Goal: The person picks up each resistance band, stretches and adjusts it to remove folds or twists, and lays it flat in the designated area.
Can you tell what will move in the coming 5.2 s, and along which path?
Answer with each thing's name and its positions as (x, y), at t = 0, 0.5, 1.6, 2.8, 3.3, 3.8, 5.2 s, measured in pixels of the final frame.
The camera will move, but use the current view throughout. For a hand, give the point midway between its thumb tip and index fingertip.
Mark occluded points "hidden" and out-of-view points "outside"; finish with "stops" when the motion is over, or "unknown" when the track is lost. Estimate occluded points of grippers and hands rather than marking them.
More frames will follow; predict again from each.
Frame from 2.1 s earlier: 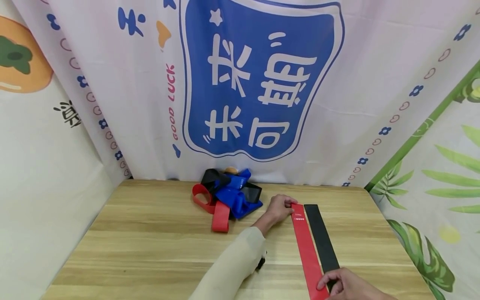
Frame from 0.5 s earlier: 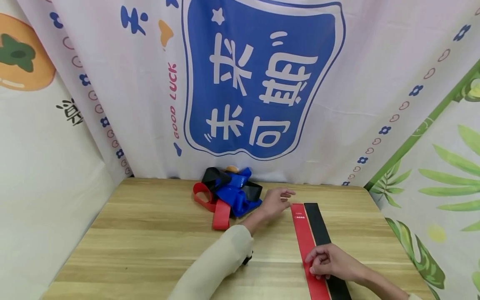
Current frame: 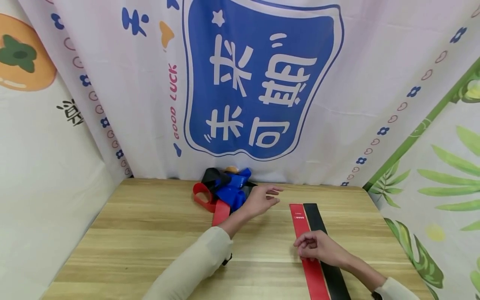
blue resistance band: (233, 197) (233, 197) (233, 197) (237, 197) (237, 197) (240, 193) (248, 189)
left hand: (275, 194) (252, 191) (225, 192) (214, 192) (215, 190) (212, 185) (215, 169)
right hand: (289, 248) (280, 232) (254, 207) (248, 201) (248, 200) (253, 192) (264, 179)

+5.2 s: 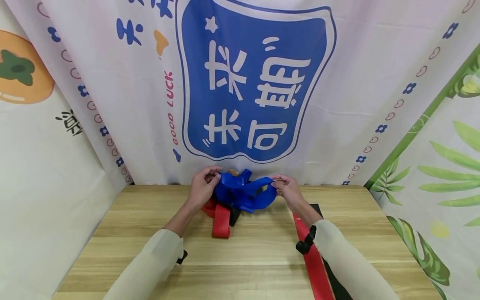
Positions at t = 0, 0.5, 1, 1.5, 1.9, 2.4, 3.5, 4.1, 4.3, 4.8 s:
blue resistance band: (245, 192) (247, 189) (248, 189) (250, 187) (251, 186) (253, 180) (255, 192) (256, 204) (256, 205) (259, 200)
left hand: (215, 173) (216, 167) (217, 173) (220, 182) (219, 184) (218, 174) (225, 187) (231, 200) (230, 202) (228, 199)
right hand: (264, 181) (267, 179) (267, 182) (273, 180) (276, 177) (278, 173) (280, 175) (274, 176) stops

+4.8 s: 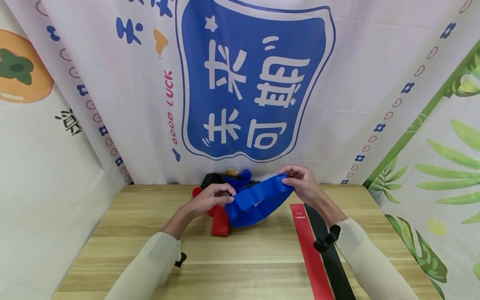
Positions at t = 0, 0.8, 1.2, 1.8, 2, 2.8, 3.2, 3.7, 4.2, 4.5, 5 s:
blue resistance band: (259, 199) (259, 193) (260, 195) (263, 197) (265, 194) (257, 203) (251, 205) (252, 207) (254, 206) stops
left hand: (228, 198) (232, 194) (239, 194) (240, 193) (240, 187) (242, 178) (241, 173) (234, 172) (227, 173) (226, 173) (228, 169)
right hand: (274, 177) (277, 180) (274, 183) (273, 186) (273, 188) (262, 211) (256, 230) (262, 233) (270, 236) (272, 233) (275, 232)

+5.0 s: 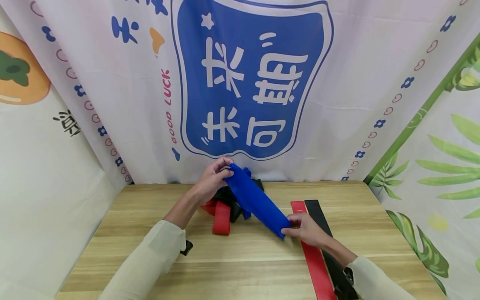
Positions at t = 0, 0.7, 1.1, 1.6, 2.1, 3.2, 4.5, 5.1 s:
blue resistance band: (257, 203) (258, 205) (262, 208) (267, 212) (278, 218) (289, 232) (292, 241) (291, 240)
left hand: (227, 168) (232, 165) (234, 165) (240, 170) (252, 179) (269, 195) (276, 203) (276, 204)
right hand: (275, 230) (277, 229) (281, 231) (282, 236) (286, 254) (292, 278) (296, 288) (295, 288)

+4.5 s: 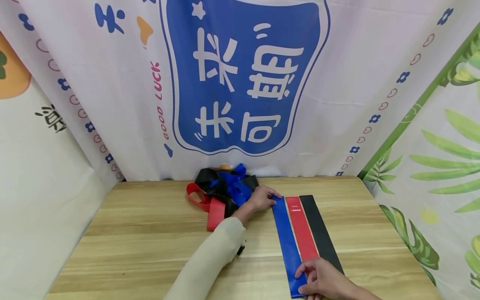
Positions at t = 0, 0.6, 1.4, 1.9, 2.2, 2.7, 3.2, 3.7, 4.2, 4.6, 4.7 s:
blue resistance band: (287, 242) (286, 242) (283, 252) stops
blue resistance band: (237, 186) (237, 186) (237, 186) (237, 186) (237, 186) (237, 186) (237, 186) (233, 194) stops
left hand: (271, 200) (271, 200) (263, 190) (245, 185) (232, 183) (225, 187) stops
right hand: (291, 284) (290, 284) (283, 253) (271, 233) (265, 223) (251, 205) (242, 192) (234, 189) (235, 189) (240, 187) (241, 187)

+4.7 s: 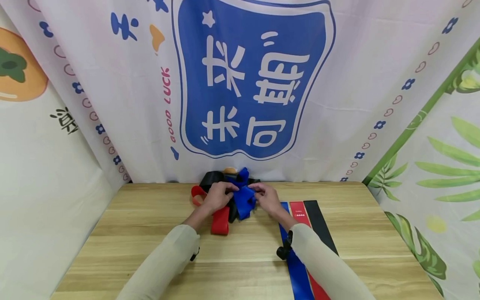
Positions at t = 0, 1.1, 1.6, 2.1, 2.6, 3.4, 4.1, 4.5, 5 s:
blue resistance band: (244, 196) (247, 189) (250, 187) (249, 185) (248, 183) (251, 186) stops
left hand: (229, 192) (229, 182) (227, 179) (226, 178) (229, 174) (236, 174) (237, 176) (241, 183) (241, 180)
right hand: (245, 190) (251, 183) (252, 180) (251, 176) (250, 168) (248, 157) (253, 155) (255, 154) (258, 154)

